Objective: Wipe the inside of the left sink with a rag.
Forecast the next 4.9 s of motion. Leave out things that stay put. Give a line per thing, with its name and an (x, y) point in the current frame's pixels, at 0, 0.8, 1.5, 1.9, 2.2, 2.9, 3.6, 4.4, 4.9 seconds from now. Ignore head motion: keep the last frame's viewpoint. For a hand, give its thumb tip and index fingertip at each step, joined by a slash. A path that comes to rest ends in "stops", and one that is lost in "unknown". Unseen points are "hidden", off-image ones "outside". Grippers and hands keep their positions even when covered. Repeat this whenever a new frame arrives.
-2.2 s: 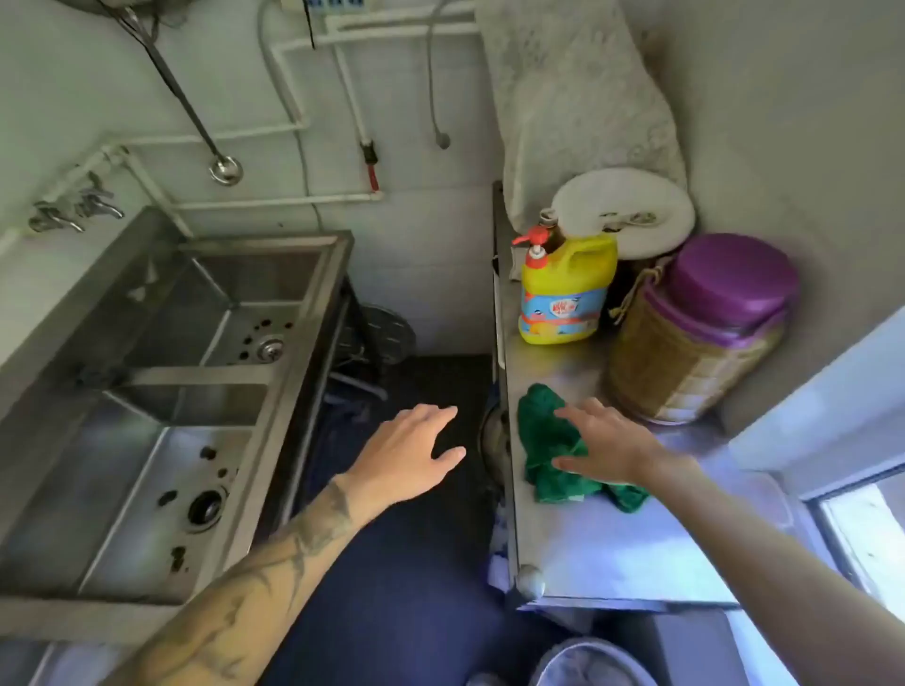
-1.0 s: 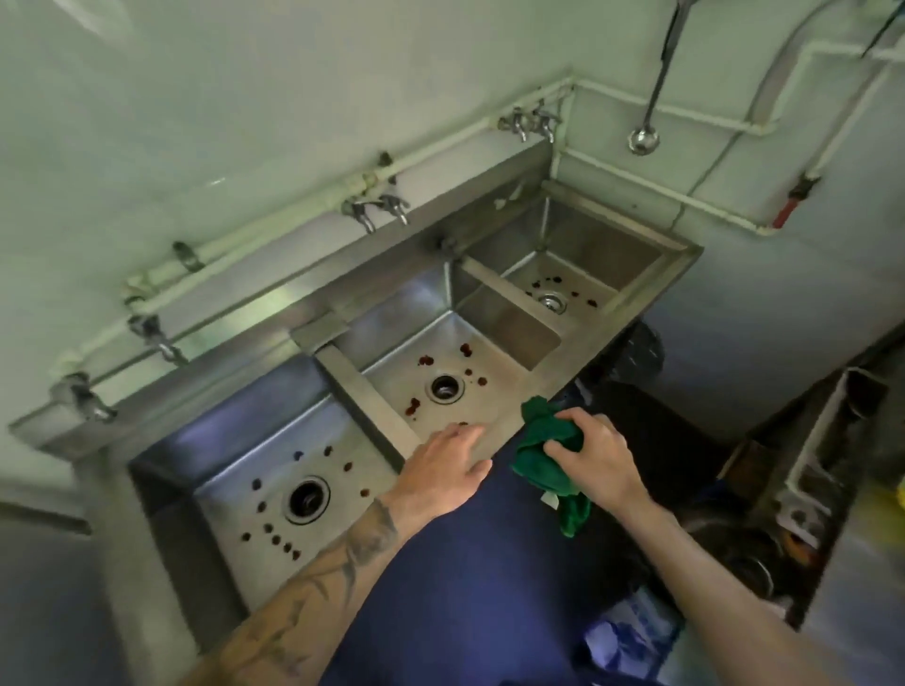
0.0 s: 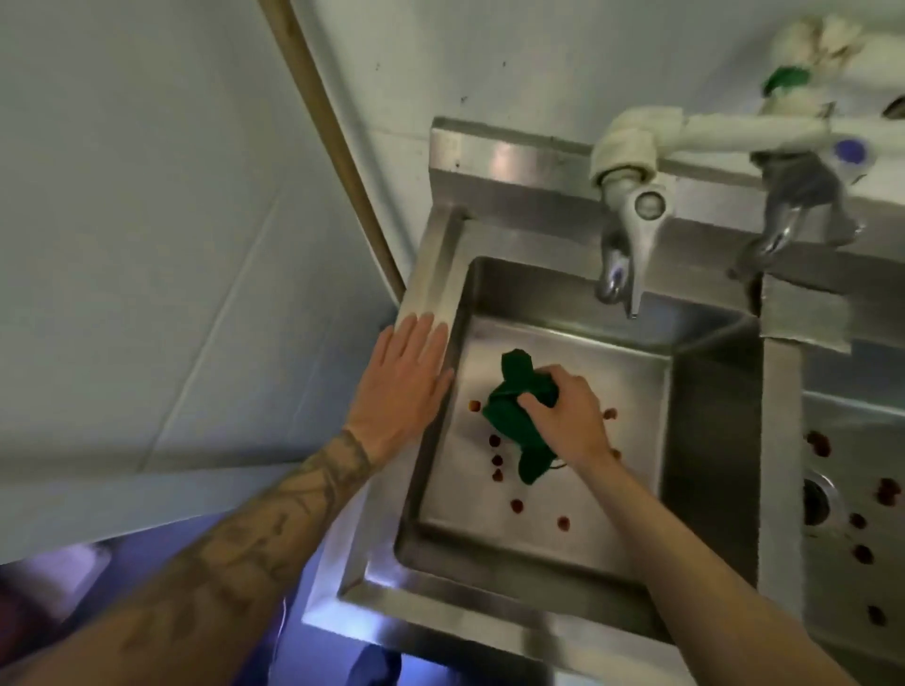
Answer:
green rag: (522, 410) (494, 353) (512, 361) (513, 359) (511, 373) (488, 394) (492, 379) (498, 385) (481, 426)
right hand: (518, 393)/(530, 377) (479, 377)/(493, 354) (500, 358)/(515, 350) (502, 350)/(524, 336) (496, 370)/(509, 355) (472, 401)/(483, 382) (473, 377)/(489, 364) (480, 382)/(496, 369) (466, 429)/(473, 407)

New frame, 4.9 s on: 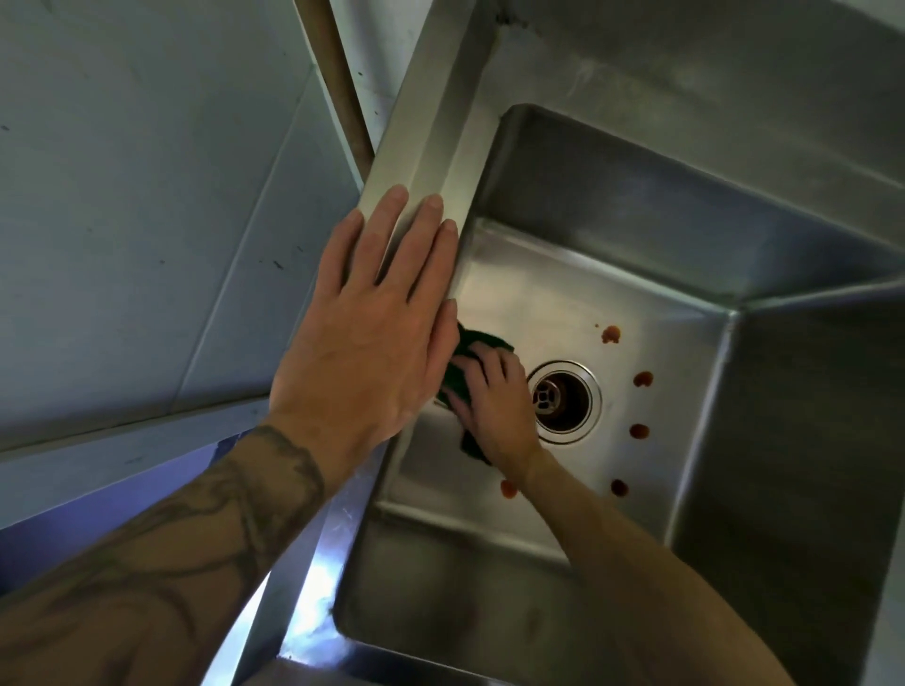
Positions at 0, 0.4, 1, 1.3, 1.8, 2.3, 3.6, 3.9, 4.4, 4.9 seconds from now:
green rag: (472, 379) (464, 393) (503, 359) (462, 416) (482, 404) (483, 380) (467, 417) (431, 466) (473, 438) (501, 431)
left hand: (450, 295)/(435, 214) (450, 293)/(436, 214) (453, 295)/(437, 214) (450, 297)/(435, 215) (452, 293)/(437, 214) (452, 292)/(437, 214) (421, 334)/(403, 281) (398, 437)/(368, 354) stops
right hand: (451, 382)/(464, 353) (440, 395)/(454, 365) (481, 366)/(494, 336) (448, 425)/(453, 392) (465, 411)/(472, 378) (462, 383)/(474, 354) (451, 418)/(462, 393) (414, 489)/(414, 457) (462, 447)/(466, 417) (483, 443)/(497, 414)

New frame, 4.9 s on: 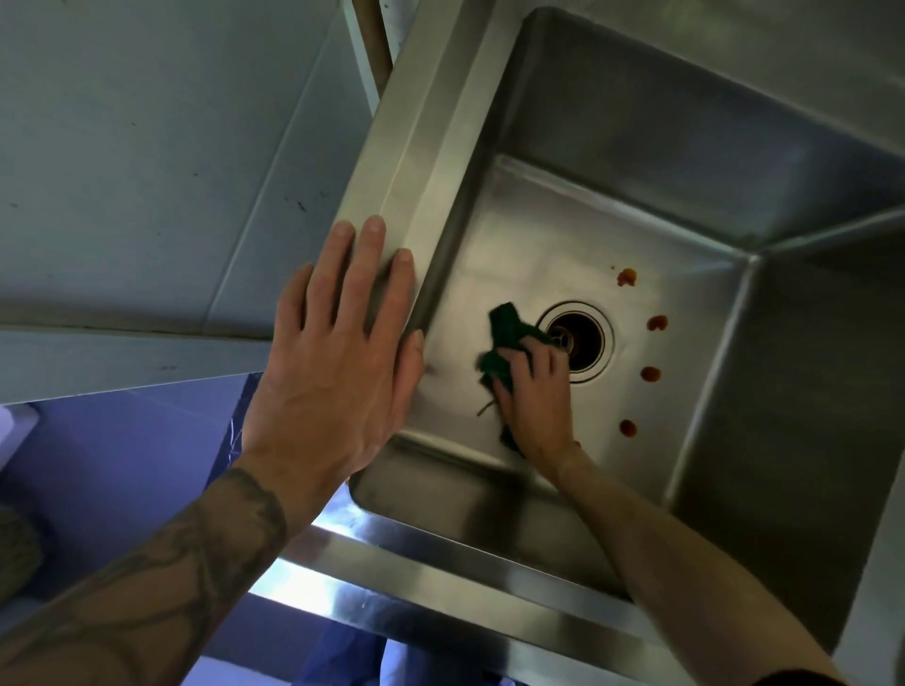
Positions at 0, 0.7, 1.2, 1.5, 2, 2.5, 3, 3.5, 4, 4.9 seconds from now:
green rag: (513, 368) (501, 364) (499, 350) (461, 381) (498, 349) (500, 361) (517, 393) (552, 425) (587, 427) (645, 411)
right hand: (495, 380)/(509, 352) (487, 370)/(500, 341) (472, 353)/(488, 328) (443, 393)/(442, 363) (477, 347)/(487, 321) (473, 367)/(486, 338) (496, 404)/(506, 372) (538, 455)/(539, 412) (571, 448)/(576, 409) (629, 417)/(656, 406)

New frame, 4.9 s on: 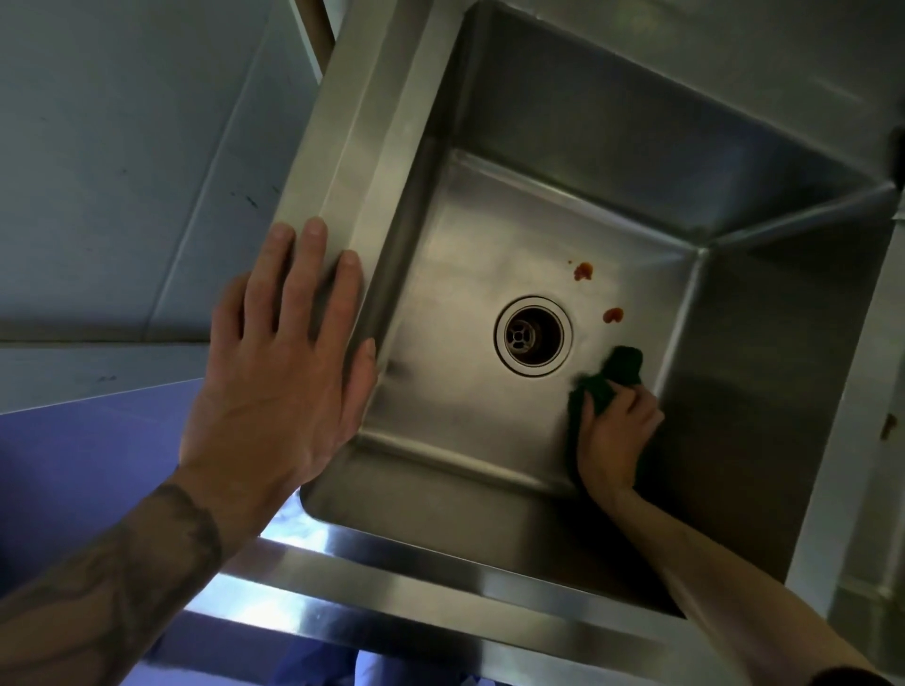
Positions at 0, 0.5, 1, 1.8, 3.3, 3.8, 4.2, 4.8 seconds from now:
green rag: (604, 402) (586, 408) (543, 435) (594, 375) (614, 364) (630, 331) (636, 327) (592, 324)
right hand: (589, 408)/(614, 396) (561, 411)/(587, 400) (508, 453)/(520, 422) (567, 367)/(590, 350) (606, 354)/(632, 334) (619, 307)/(649, 309) (628, 299)/(656, 310) (574, 312)/(597, 293)

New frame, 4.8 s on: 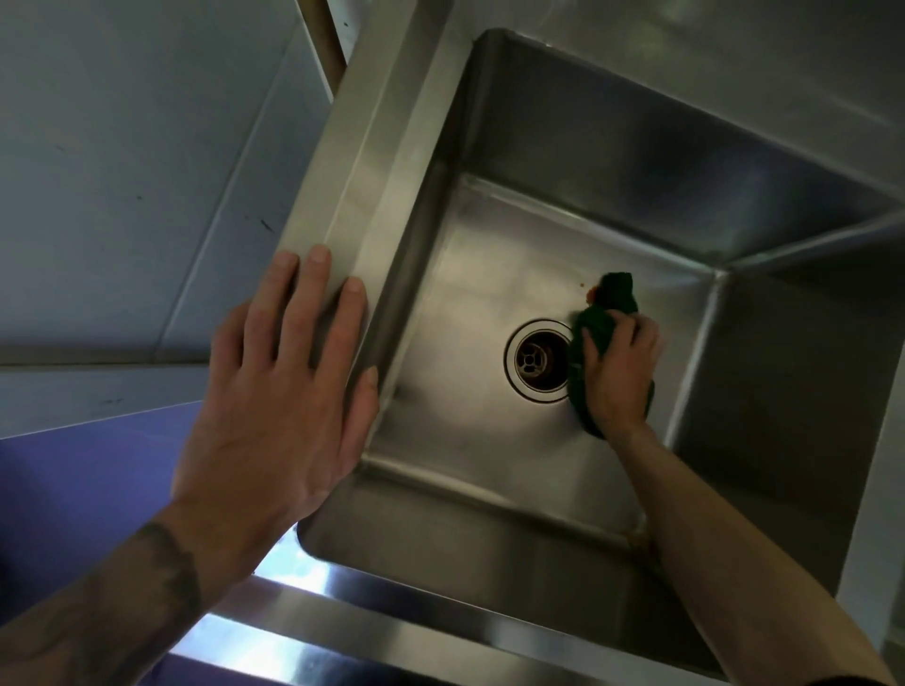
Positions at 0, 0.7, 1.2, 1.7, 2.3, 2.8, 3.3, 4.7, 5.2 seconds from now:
green rag: (605, 348) (606, 338) (620, 391) (647, 355) (557, 293) (554, 282) (567, 304) (556, 347) (570, 367)
right hand: (586, 335)/(610, 317) (584, 327)/(610, 315) (598, 386)/(624, 366) (633, 333)/(663, 329) (531, 283)/(554, 266) (526, 270)/(550, 253) (540, 298)/(561, 278) (524, 351)/(543, 323) (555, 382)/(564, 350)

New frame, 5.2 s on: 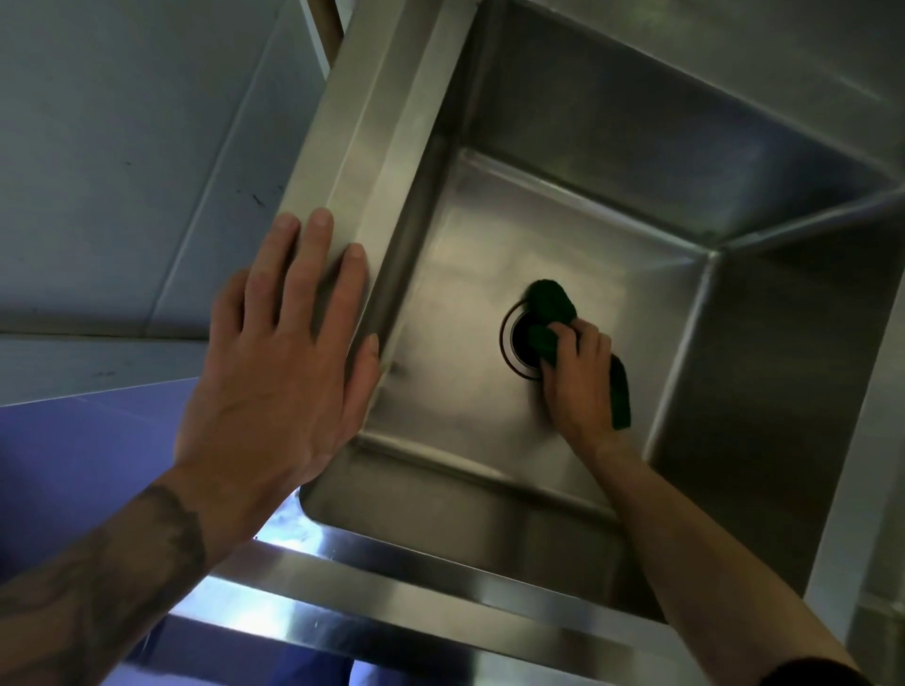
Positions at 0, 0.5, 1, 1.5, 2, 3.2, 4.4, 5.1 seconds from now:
green rag: (566, 347) (576, 405) (565, 455) (400, 349) (437, 235) (467, 146) (442, 186) (436, 215)
left hand: (362, 329)/(330, 244) (362, 329)/(330, 244) (362, 328)/(332, 246) (351, 306)/(336, 252) (361, 239)/(351, 197) (364, 240)/(352, 192) (365, 241)/(354, 194) (370, 233)/(353, 185)
right hand: (550, 361)/(560, 329) (567, 424)/(585, 393) (570, 511)/(583, 453) (370, 381)/(401, 355) (436, 174)/(463, 185) (474, 63)/(493, 89) (456, 121)/(457, 125) (431, 177)/(465, 156)

